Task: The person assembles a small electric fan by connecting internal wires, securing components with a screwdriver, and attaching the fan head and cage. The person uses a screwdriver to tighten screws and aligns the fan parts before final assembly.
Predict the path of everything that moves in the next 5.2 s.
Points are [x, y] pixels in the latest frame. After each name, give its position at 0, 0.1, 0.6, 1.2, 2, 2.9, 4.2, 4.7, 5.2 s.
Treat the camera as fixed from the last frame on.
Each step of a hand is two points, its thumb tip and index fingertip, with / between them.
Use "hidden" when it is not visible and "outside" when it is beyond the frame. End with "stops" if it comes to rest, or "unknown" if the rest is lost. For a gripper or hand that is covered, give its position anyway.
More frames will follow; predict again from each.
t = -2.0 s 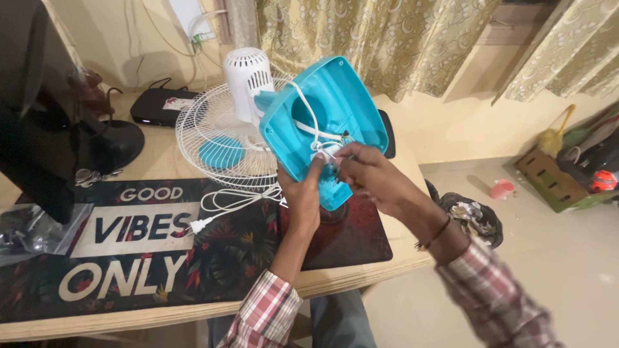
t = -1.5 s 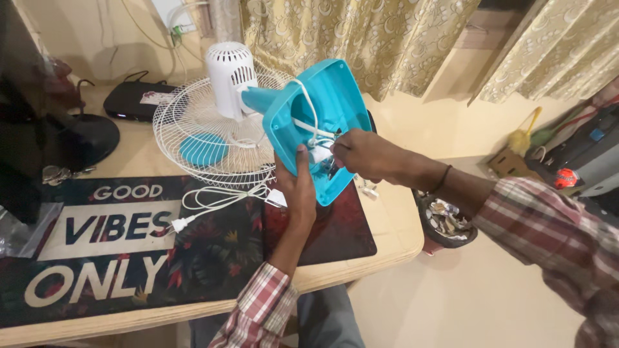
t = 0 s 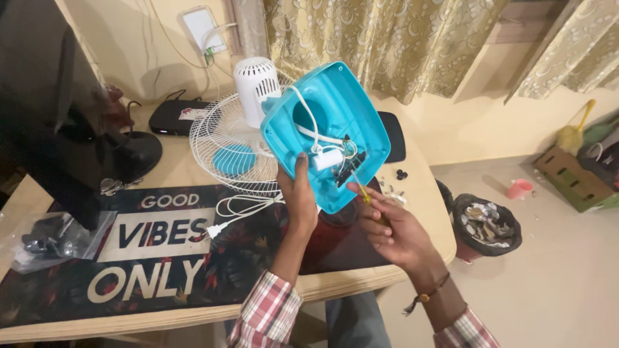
teal and white table fan: [298, 133] [299, 134] [299, 136] [299, 136] [300, 136] [311, 138] [297, 134] stops
yellow screwdriver: [364, 192] [359, 196] [344, 183] [340, 181] [341, 182] [352, 180] hidden [360, 180] [336, 180]
white cylindrical capacitor: [328, 159] [327, 161] [327, 165] [328, 166] [330, 166] [345, 166] [326, 163] stops
left hand: [302, 157]/[297, 142] [303, 157]/[300, 144] [303, 160]/[301, 151] [306, 160]/[304, 154] [308, 161]/[306, 155] [326, 168]/[319, 159] [301, 156]/[303, 143] [299, 155]/[295, 141] [296, 156]/[299, 145]
right hand: [372, 201]/[349, 185] [370, 200]/[348, 187] [353, 178]/[335, 186] [349, 179]/[330, 185] [349, 178]/[330, 183] [359, 178]/[344, 180] [360, 158]/[342, 139] [369, 177]/[350, 179] [346, 177]/[329, 183]

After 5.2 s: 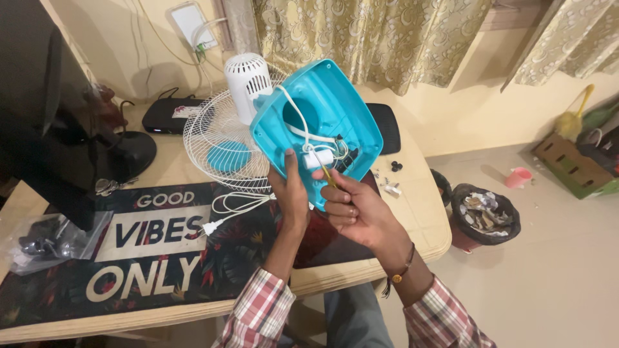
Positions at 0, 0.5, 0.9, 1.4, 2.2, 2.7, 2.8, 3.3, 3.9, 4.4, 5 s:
yellow screwdriver: [328, 176] [328, 178] [329, 179] [331, 179] [338, 163] hidden hidden hidden hidden hidden hidden
left hand: [287, 152]/[290, 142] [288, 154]/[293, 146] [290, 155]/[296, 151] [295, 157]/[299, 153] [304, 157]/[301, 147] [307, 156]/[303, 147] [308, 157]/[303, 147] [307, 156]/[303, 145] [304, 156]/[301, 145] [305, 158]/[300, 144] [296, 158]/[295, 144]
right hand: [337, 172]/[320, 179] [337, 173]/[321, 181] [338, 174]/[321, 181] [340, 173]/[327, 180] [341, 163]/[338, 178] [344, 157]/[345, 168] [346, 158]/[348, 168] [354, 167]/[351, 154] [352, 156]/[339, 135] [345, 149]/[338, 133] [357, 154]/[334, 134]

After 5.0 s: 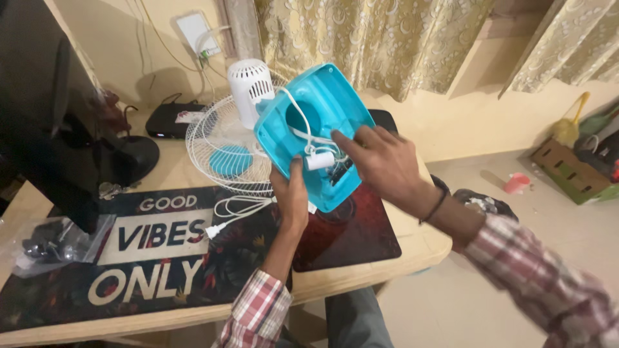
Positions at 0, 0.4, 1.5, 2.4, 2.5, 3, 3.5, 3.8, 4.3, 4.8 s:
yellow screwdriver: hidden [348, 186] [333, 176] [338, 167] [337, 164] hidden hidden hidden [335, 175] [335, 175]
right hand: [357, 154]/[335, 134] [344, 171]/[337, 167] [336, 168]/[319, 169] [341, 163]/[329, 169] [342, 165]/[331, 169] [352, 168]/[344, 156] [352, 164]/[333, 144] [351, 167]/[341, 150] [336, 165]/[318, 168] [334, 167]/[318, 169]

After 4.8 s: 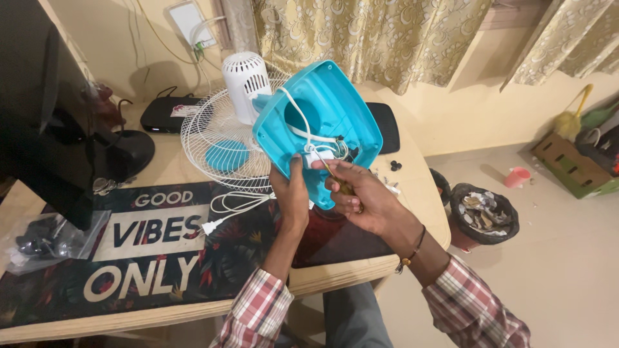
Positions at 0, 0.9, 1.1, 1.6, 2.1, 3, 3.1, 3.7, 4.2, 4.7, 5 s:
yellow screwdriver: [334, 174] [335, 157] [338, 156] [346, 152] [355, 148] [419, 192] [419, 190] [409, 184] [410, 191] [411, 198] [411, 198]
white cylindrical capacitor: [320, 158] [323, 160] [325, 159] [322, 162] [319, 160] [320, 167] [323, 164] [322, 165] [324, 167] [314, 172] [313, 172]
left hand: [296, 158]/[297, 150] [304, 159]/[302, 148] [305, 158]/[303, 147] [301, 158]/[300, 148] [298, 159]/[297, 149] [298, 165]/[288, 156] [300, 164]/[289, 158] [300, 165]/[291, 157] [301, 166]/[294, 154] [300, 169]/[301, 161] [300, 169]/[301, 163]
right hand: [333, 166]/[317, 168] [338, 160]/[330, 164] [346, 161]/[336, 155] [362, 162]/[347, 137] [338, 151]/[337, 154] [415, 200]/[423, 186] [411, 194]/[419, 181] [404, 187]/[410, 179] [372, 170]/[374, 156] [314, 158]/[325, 163] [313, 163]/[321, 164]

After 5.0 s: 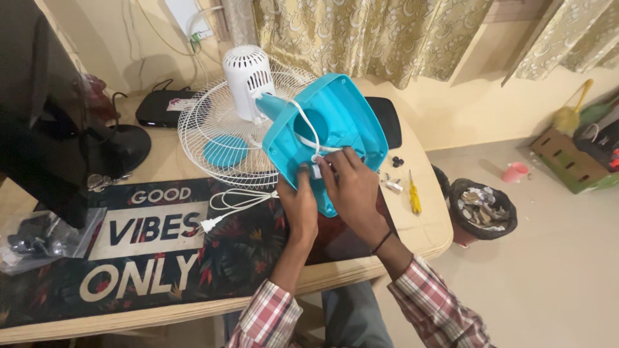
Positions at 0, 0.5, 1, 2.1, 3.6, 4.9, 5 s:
small metal screw: hidden hidden hidden [412, 182] [392, 166] hidden hidden
left hand: [304, 166]/[305, 159] [303, 166]/[305, 157] [303, 165]/[305, 159] [315, 175]/[295, 157] [314, 177]/[296, 161] [304, 165]/[296, 153] [301, 163]/[293, 151]
right hand: [318, 161]/[326, 162] [321, 167]/[324, 162] [328, 170]/[328, 162] [422, 172]/[424, 169] [398, 164]/[394, 160] [324, 191]/[324, 168] [327, 190]/[329, 167]

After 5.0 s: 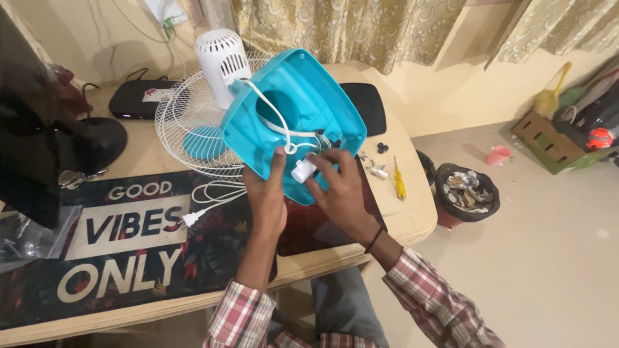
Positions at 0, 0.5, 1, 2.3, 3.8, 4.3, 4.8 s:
teal and white table fan: [264, 119] [261, 125] [259, 118] [261, 126] [259, 142] [264, 144] [265, 147]
white cylindrical capacitor: [304, 170] [348, 128] [336, 150] [344, 157] [357, 174] [348, 173] [348, 180]
left hand: [281, 153]/[273, 141] [282, 165]/[267, 152] [275, 157]/[258, 137] [280, 167]/[265, 148] [270, 193]/[255, 179] [274, 194]/[264, 185] [287, 233]/[261, 227]
right hand: [309, 180]/[310, 156] [347, 139]/[344, 125] [324, 162]/[331, 135] [326, 156]/[331, 143] [335, 176]/[353, 138] [327, 173]/[330, 168] [328, 175]/[350, 151]

